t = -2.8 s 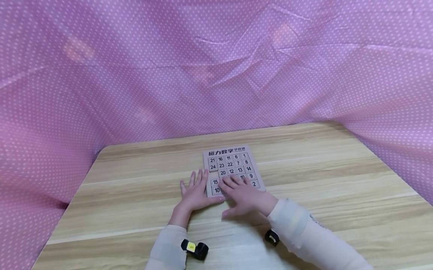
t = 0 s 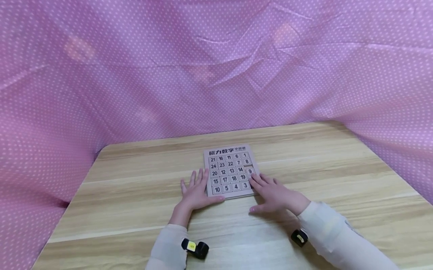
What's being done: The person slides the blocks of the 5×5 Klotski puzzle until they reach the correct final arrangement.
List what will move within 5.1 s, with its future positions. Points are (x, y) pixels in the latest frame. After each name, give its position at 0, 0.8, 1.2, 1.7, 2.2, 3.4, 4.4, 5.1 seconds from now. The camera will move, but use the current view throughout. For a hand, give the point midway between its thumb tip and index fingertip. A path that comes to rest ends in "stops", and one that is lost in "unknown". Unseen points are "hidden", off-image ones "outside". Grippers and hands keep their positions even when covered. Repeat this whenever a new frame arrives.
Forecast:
right hand: (246, 194) (228, 193) unknown

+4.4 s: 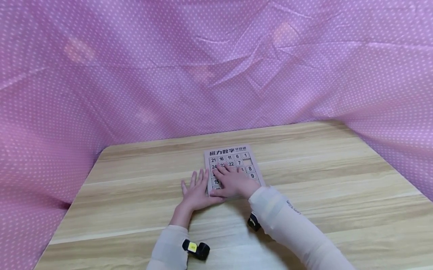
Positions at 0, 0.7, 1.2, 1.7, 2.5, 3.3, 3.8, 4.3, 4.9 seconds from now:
number 5 tile: (226, 188) (226, 188) (226, 188) (226, 188) (226, 188) (226, 188) (222, 189) (217, 190) (217, 190)
number 4 tile: (235, 186) (235, 186) (235, 186) (235, 186) (235, 186) (235, 186) (231, 187) (227, 188) (227, 188)

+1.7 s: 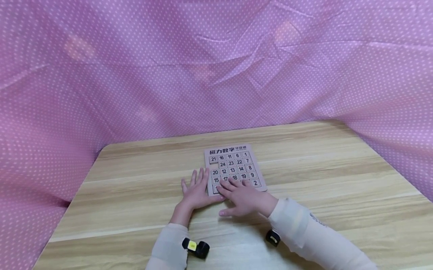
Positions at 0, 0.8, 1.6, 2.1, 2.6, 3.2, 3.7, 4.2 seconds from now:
number 5 tile: (227, 187) (227, 187) (227, 187) (223, 188) (219, 190) stops

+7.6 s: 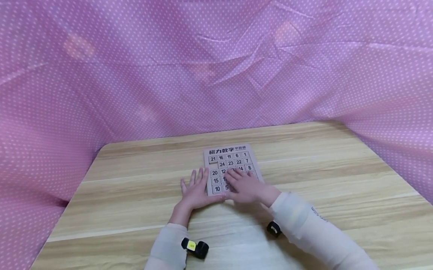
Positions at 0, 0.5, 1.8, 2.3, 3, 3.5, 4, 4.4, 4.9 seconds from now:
right hand: (220, 182) (236, 172) (236, 179) (247, 194) (245, 187) (237, 188) (214, 198) unknown

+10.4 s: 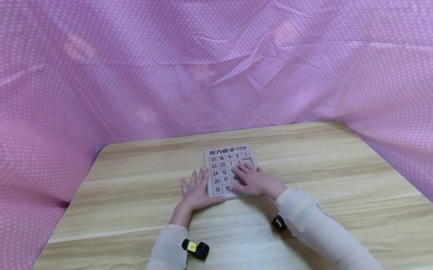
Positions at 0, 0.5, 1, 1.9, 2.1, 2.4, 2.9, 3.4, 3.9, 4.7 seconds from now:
number 15 tile: (218, 190) (218, 190) (218, 190) (218, 190) (218, 190) (220, 189) (224, 187) (227, 186) hidden hidden
right hand: (229, 176) (245, 190) unknown

